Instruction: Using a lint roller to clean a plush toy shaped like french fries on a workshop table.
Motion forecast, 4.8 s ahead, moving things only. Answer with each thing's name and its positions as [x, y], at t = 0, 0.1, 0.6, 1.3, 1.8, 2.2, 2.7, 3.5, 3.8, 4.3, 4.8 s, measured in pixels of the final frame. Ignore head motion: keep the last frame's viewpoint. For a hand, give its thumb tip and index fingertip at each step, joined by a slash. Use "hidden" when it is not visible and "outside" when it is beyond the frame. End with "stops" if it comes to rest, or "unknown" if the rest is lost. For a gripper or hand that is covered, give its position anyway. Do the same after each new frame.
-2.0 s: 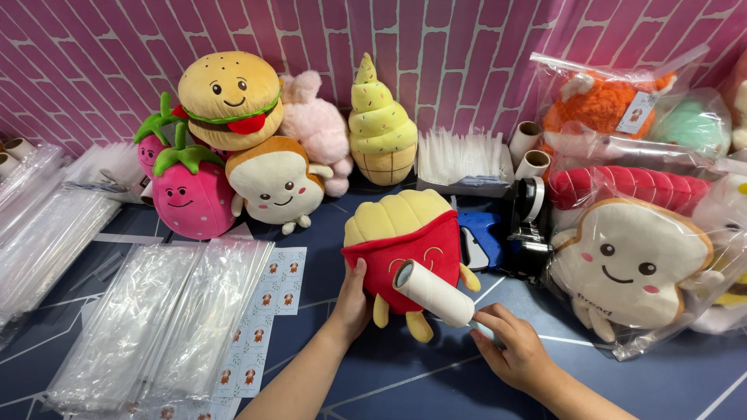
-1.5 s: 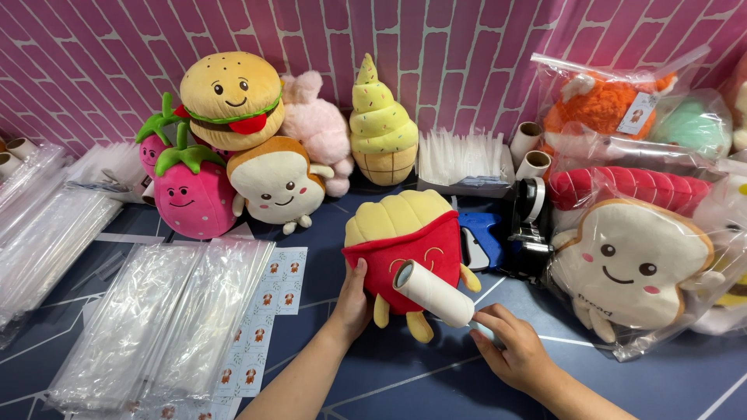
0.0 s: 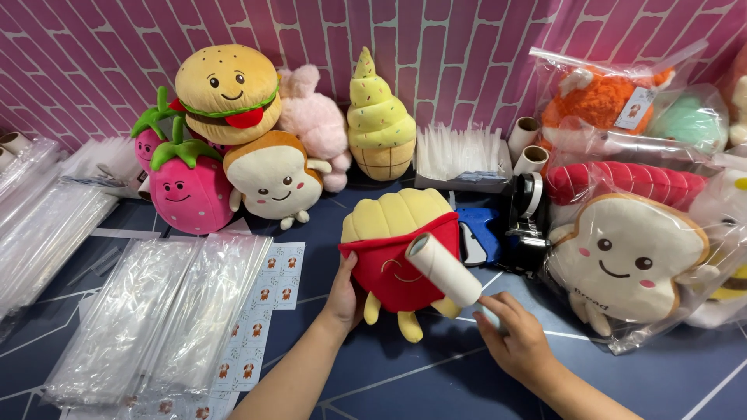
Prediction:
white lint roller with light blue handle: [446, 272] [439, 276] [412, 321] [412, 339] [434, 323] [430, 319] [431, 316] [434, 316] [440, 306] [423, 308] [459, 254]
left hand: [353, 248]/[370, 230] [356, 250]/[374, 234] [346, 252]/[373, 238] [339, 246]/[366, 231] [338, 242]/[367, 227] [338, 241]/[369, 229] [339, 240]/[371, 230] [340, 241]/[372, 230] [341, 241]/[372, 230] [340, 242]/[372, 230] [357, 255]/[374, 230]
right hand: [478, 316]/[478, 297] [474, 319]/[470, 300] [461, 343]/[452, 332] [448, 352]/[451, 340] [462, 341]/[466, 342] [459, 339]/[462, 337] [459, 336]/[463, 335] [463, 335]/[462, 334] [464, 332]/[456, 325] [461, 333]/[469, 327] [481, 305]/[486, 285]

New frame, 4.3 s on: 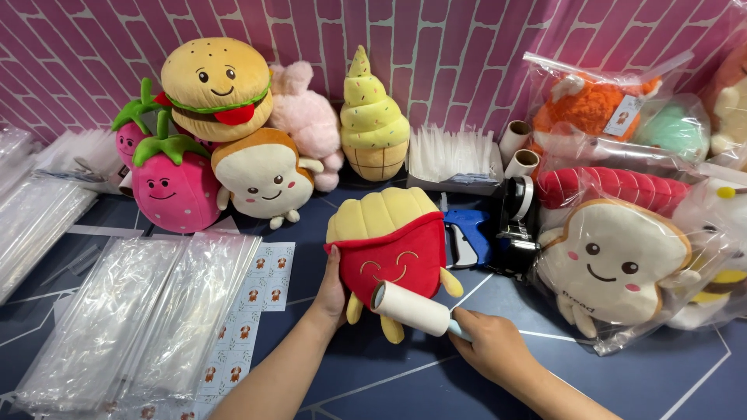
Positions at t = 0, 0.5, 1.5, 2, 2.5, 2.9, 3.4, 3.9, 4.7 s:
white lint roller with light blue handle: [414, 309] [451, 256] [459, 249] [419, 288] [440, 265] [400, 308] [433, 269] [393, 329] [428, 289]
left hand: [333, 243]/[365, 230] [350, 256]/[367, 230] [352, 263]/[363, 235] [350, 260]/[363, 234] [332, 258]/[364, 232] [329, 247]/[363, 233] [331, 247]/[363, 229] [329, 244]/[364, 231] [321, 247]/[356, 229]
right hand: [452, 334]/[460, 328] [472, 306]/[477, 286] [475, 309]/[486, 290] [453, 334]/[458, 314] [465, 320]/[472, 299] [446, 342]/[438, 325] [460, 316]/[466, 298] [446, 346]/[437, 331] [467, 326]/[467, 301]

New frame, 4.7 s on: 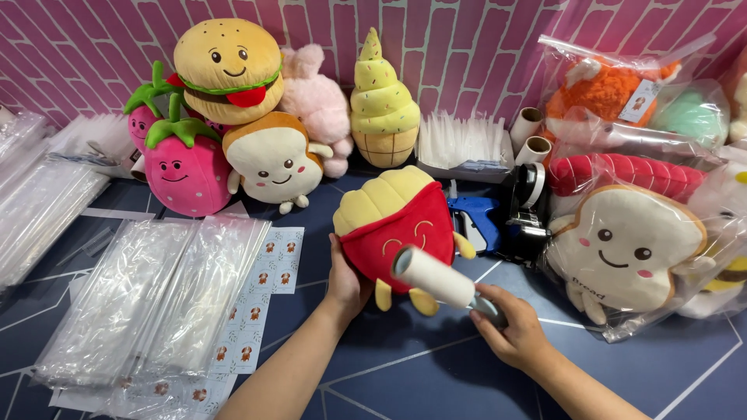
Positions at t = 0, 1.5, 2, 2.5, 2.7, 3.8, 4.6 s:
french fries plush toy: [396, 229] [414, 231] [402, 234] [403, 233] [400, 231] [398, 233] [403, 227]
white lint roller with light blue handle: [437, 278] [422, 281] [472, 242] [408, 304] [442, 281] [472, 251] [452, 248]
left hand: [330, 234]/[365, 217] [364, 243]/[389, 227] [347, 234]/[375, 225] [359, 233]/[377, 220] [355, 232]/[379, 219] [342, 226]/[379, 217] [355, 241]/[367, 225]
right hand: [475, 315]/[476, 289] [463, 319]/[459, 300] [501, 289]/[505, 270] [458, 324]/[448, 311] [477, 312]/[471, 292] [497, 296]/[491, 282] [479, 294]/[481, 281]

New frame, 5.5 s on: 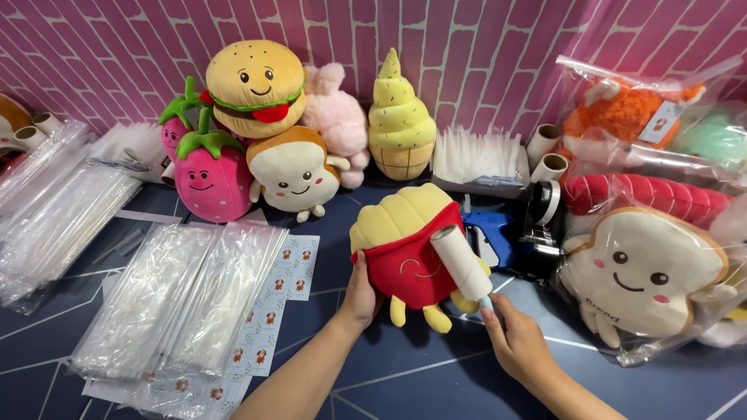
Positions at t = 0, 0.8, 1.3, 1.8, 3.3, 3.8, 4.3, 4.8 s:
white lint roller with light blue handle: [462, 265] [477, 255] [409, 322] [430, 323] [472, 339] [464, 270] [449, 300] [450, 281]
left hand: [358, 249]/[383, 229] [364, 253]/[376, 227] [367, 250]/[376, 233] [365, 250]/[383, 232] [367, 248]/[395, 236] [373, 244]/[400, 232] [359, 239]/[390, 233] [365, 239]/[393, 229]
right hand: [486, 313]/[484, 307] [496, 304]/[493, 299] [454, 348]/[452, 334] [469, 344]/[467, 329] [492, 359]/[492, 352] [491, 309]/[499, 315] [484, 322]/[490, 329] [479, 315]/[493, 324]

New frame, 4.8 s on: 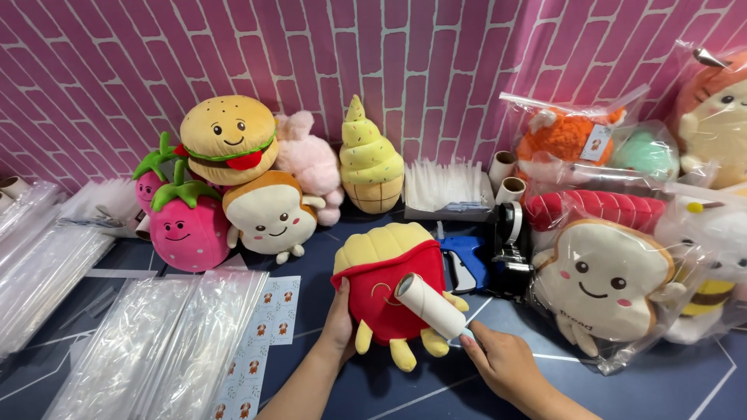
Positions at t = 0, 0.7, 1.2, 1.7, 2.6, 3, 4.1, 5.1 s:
white lint roller with light blue handle: [433, 308] [459, 284] [403, 354] [470, 279] [414, 336] [455, 291] [406, 353] [454, 292]
left hand: [344, 274]/[371, 261] [344, 277]/[372, 260] [344, 277]/[368, 263] [341, 289]/[350, 266] [358, 292]/[369, 266] [344, 283]/[369, 265] [348, 282]/[366, 270] [338, 274]/[370, 263]
right hand: [464, 340]/[479, 347] [485, 320]/[493, 338] [447, 372]/[467, 373] [492, 322]/[484, 326] [455, 362]/[456, 357] [481, 333]/[489, 341] [448, 373]/[461, 371] [480, 329]/[483, 328]

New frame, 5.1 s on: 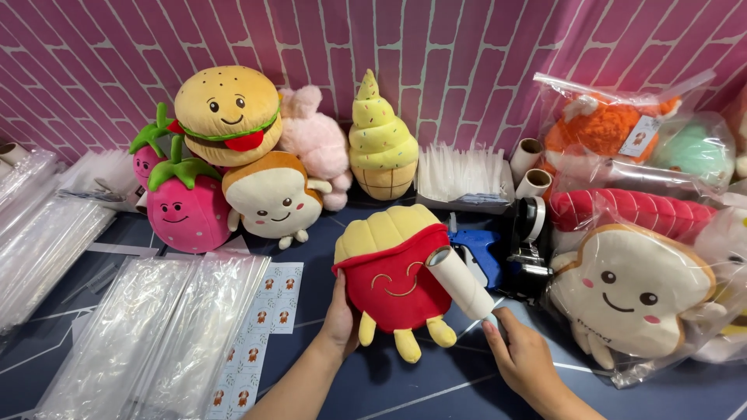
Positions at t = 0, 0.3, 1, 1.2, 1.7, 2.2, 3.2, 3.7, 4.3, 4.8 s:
white lint roller with light blue handle: [462, 285] [455, 288] [431, 318] [421, 334] [466, 313] [454, 293] [435, 331] [410, 357] [423, 344] [463, 288]
left hand: [340, 265]/[375, 253] [349, 276]/[372, 254] [350, 271]/[372, 251] [350, 270]/[373, 253] [361, 276]/[381, 255] [355, 270]/[380, 256] [358, 273]/[371, 254] [345, 272]/[378, 256] [339, 266]/[373, 253] [340, 266]/[370, 250]
right hand: [487, 326]/[489, 324] [481, 330]/[489, 332] [466, 344]/[484, 344] [459, 353]/[478, 351] [490, 343]/[497, 331] [489, 328]/[489, 317] [486, 347]/[480, 337] [477, 362]/[474, 359] [486, 358]/[479, 350] [490, 330]/[498, 320]

